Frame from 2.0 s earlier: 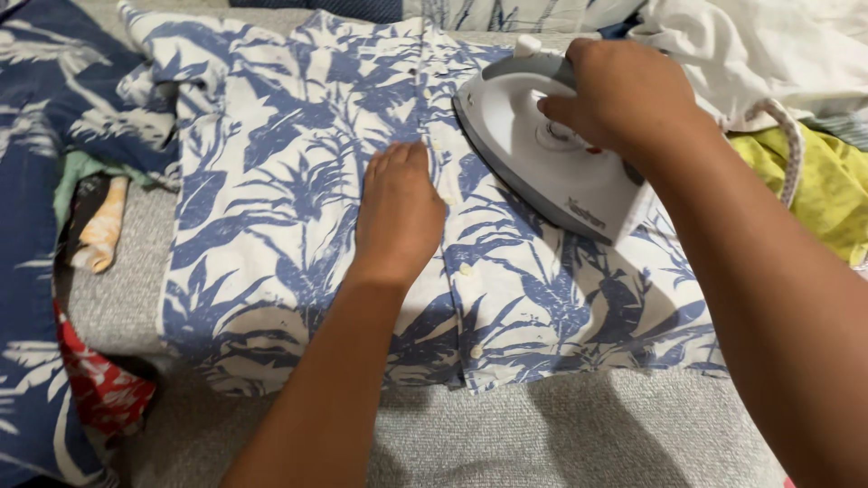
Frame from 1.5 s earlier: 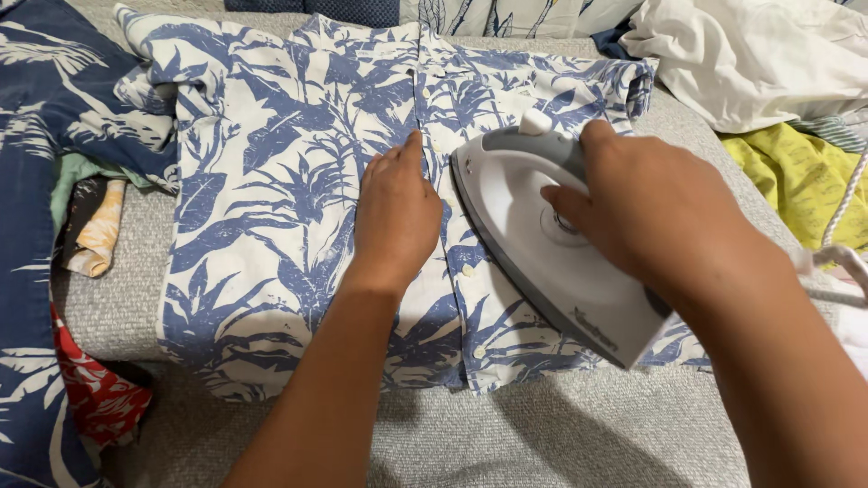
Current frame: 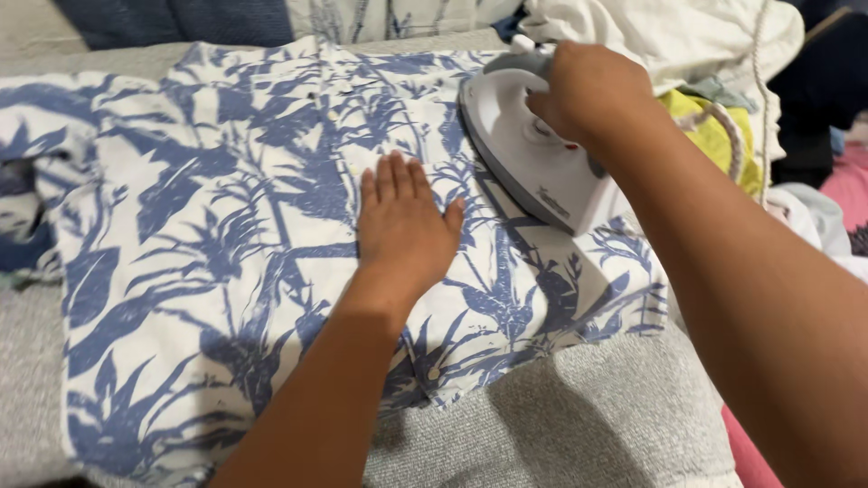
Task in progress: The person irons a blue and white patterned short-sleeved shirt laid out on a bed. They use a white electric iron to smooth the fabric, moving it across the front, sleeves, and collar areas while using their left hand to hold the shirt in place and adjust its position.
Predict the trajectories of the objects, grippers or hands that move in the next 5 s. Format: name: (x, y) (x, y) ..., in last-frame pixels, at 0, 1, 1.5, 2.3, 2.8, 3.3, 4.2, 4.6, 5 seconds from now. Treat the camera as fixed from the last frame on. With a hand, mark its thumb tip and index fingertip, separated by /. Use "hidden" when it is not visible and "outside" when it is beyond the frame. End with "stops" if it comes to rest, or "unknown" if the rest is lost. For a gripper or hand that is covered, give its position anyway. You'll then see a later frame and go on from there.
white and grey electric iron: (540, 142) (558, 140) (576, 197) (527, 175) (519, 201) (493, 174) (484, 217) (515, 267) (588, 234)
left hand: (456, 199)/(409, 160) (454, 202)/(397, 160) (447, 201)/(394, 163) (409, 210)/(369, 172) (381, 217)/(350, 176) (363, 221)/(345, 182) (356, 217)/(337, 177) stops
right hand: (536, 104)/(567, 90) (560, 104)/(589, 84) (569, 165)/(598, 145) (525, 148)/(543, 127) (522, 173)/(544, 150) (479, 148)/(509, 127) (470, 186)/(507, 159) (508, 237)/(543, 210) (583, 205)/(625, 186)

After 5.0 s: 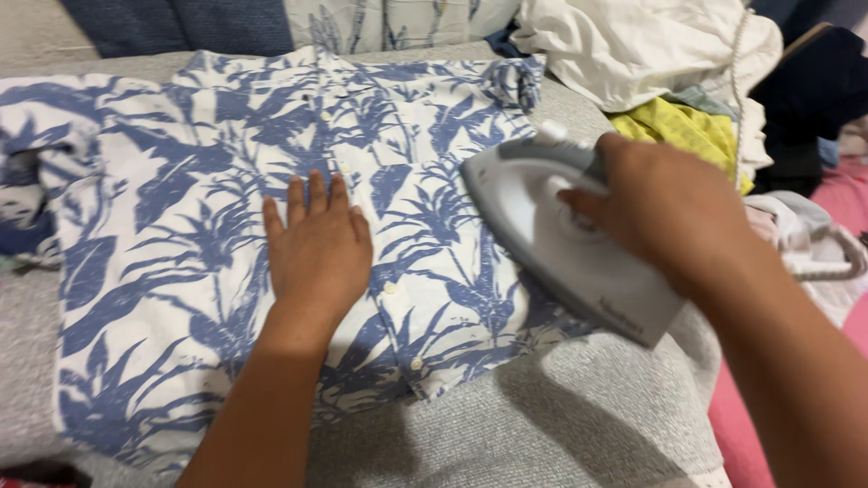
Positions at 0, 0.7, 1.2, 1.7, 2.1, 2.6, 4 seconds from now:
white and grey electric iron: (572, 230) (546, 156) (521, 178) (479, 157) (509, 220) (429, 139) (461, 147)
left hand: (355, 211)/(334, 175) (382, 217)/(337, 178) (375, 219)/(323, 185) (284, 205)/(234, 172) (263, 213)/(207, 182) (268, 224)/(221, 192) (367, 237)/(343, 199)
right hand: (567, 202)/(607, 184) (534, 133)/(560, 113) (512, 150)/(545, 121) (468, 133)/(488, 105) (499, 190)/(538, 166) (423, 112)/(443, 86) (453, 132)/(459, 89)

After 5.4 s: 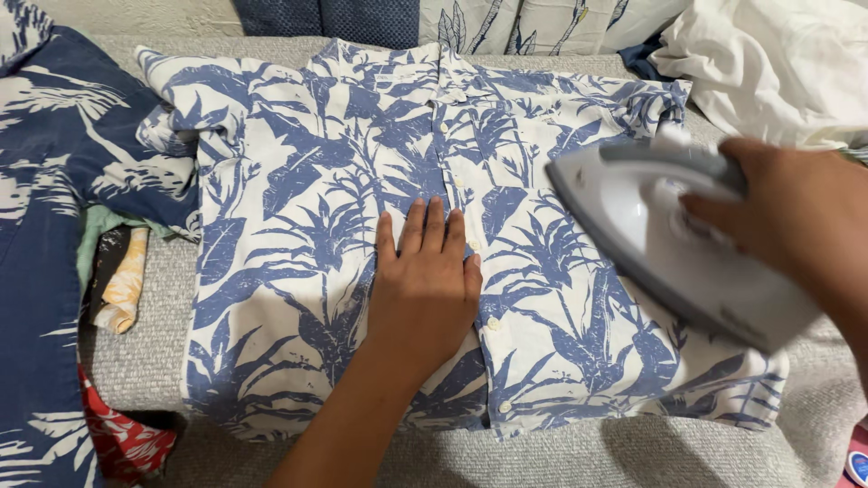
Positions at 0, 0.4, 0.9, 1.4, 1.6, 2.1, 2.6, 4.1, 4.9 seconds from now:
white and grey electric iron: (681, 237) (658, 156) (737, 260) (674, 177) (703, 227) (693, 280) (696, 307) (580, 159) (692, 211)
left hand: (472, 257)/(452, 212) (470, 258)/(449, 212) (470, 258)/(450, 213) (467, 257)/(448, 211) (467, 257)/(448, 211) (465, 257)/(448, 212) (418, 243)/(423, 204) (506, 288)/(496, 236) (533, 266)/(513, 209)
right hand: (691, 207)/(725, 196) (666, 133)/(690, 100) (739, 222)/(776, 195) (675, 151)/(716, 122) (700, 200)/(747, 189) (692, 258)/(716, 240) (708, 286)/(715, 247) (601, 133)/(611, 95) (718, 188)/(737, 159)

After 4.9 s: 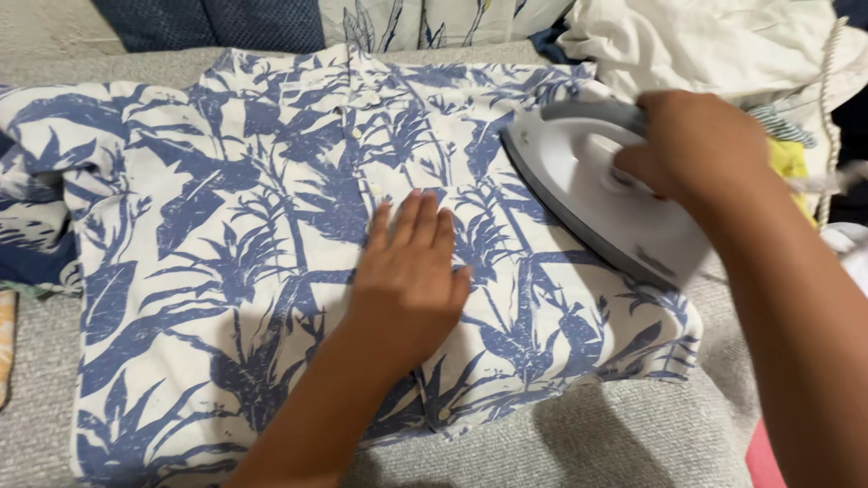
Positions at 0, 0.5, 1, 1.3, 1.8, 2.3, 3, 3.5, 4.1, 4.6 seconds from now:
white and grey electric iron: (608, 190) (624, 208) (618, 181) (611, 191) (591, 174) (604, 190) (685, 176) (633, 112) (627, 105) (627, 105)
white shirt with blue leaf print: (373, 247) (373, 247) (373, 247) (373, 247) (373, 247) (373, 247) (373, 247) (373, 247) (378, 239) (385, 233)
left hand: (463, 265)/(438, 210) (493, 241)/(446, 187) (491, 241)/(443, 187) (491, 241)/(444, 186) (492, 240)/(443, 186) (491, 241)/(444, 186) (491, 241)/(444, 188) (490, 242)/(443, 189) (407, 118)/(394, 107) (407, 91)/(403, 83)
right hand: (626, 165)/(640, 136) (643, 184)/(659, 157) (647, 156)/(661, 128) (640, 166)/(643, 120) (619, 152)/(623, 122) (632, 169)/(641, 149) (705, 157)/(733, 129) (636, 88)/(663, 85) (597, 250)/(655, 264) (614, 237)/(630, 248)

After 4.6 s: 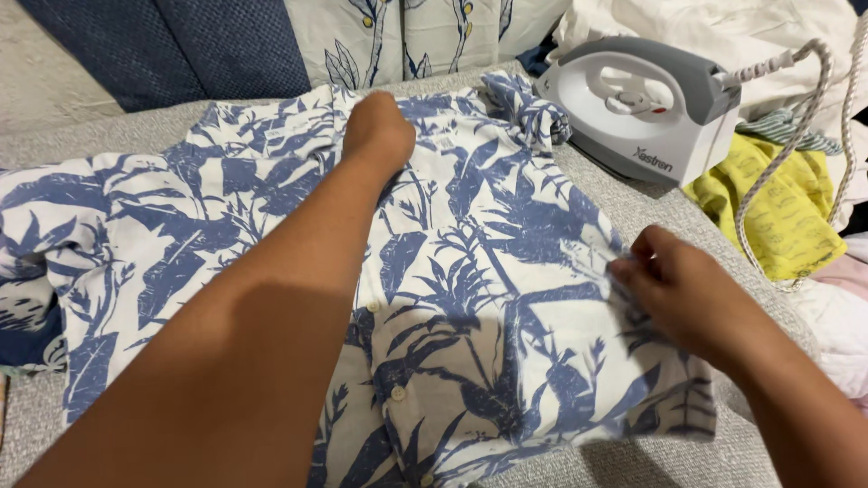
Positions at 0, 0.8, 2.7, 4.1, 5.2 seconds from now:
white and grey electric iron: (637, 111) (637, 111) (673, 70) (272, 378) (312, 308)
white shirt with blue leaf print: (373, 278) (348, 314) (355, 323) stops
left hand: (395, 125)/(392, 117) (345, 246)/(339, 212) (211, 337)/(182, 292) (52, 237)/(65, 222) (38, 245)/(56, 225)
right hand: (615, 268)/(635, 277) (533, 294)/(555, 257) (593, 113)/(634, 79) (157, 400)/(212, 375) (212, 318)/(255, 296)

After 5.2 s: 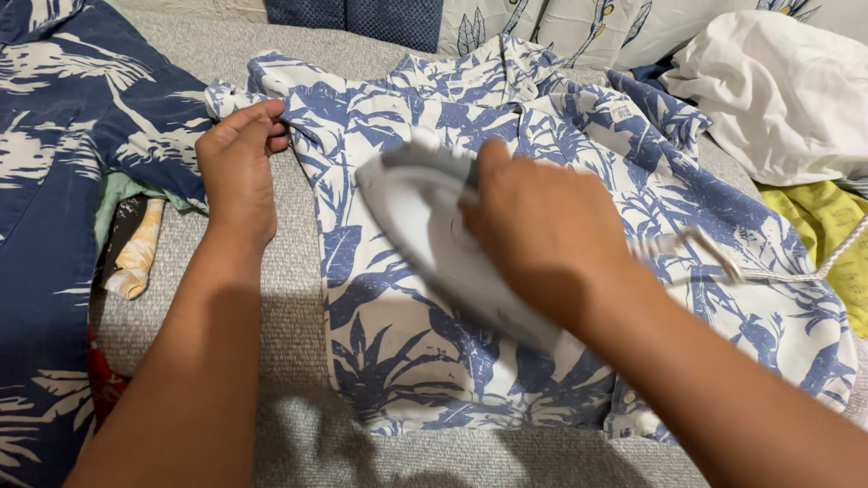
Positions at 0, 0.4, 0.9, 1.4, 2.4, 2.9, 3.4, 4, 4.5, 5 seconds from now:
white and grey electric iron: (454, 244) (460, 192) (433, 321) (420, 275) (446, 229) (462, 217) (463, 202) (453, 223) stops
right hand: (467, 205)/(502, 195) (466, 163)/(495, 134) (454, 295)/(506, 291) (431, 236)/(468, 221) (463, 196)/(491, 176) (474, 182)/(514, 166) (483, 178)/(507, 142) (476, 192)/(503, 163) (476, 201)/(496, 167) (480, 201)/(503, 175)

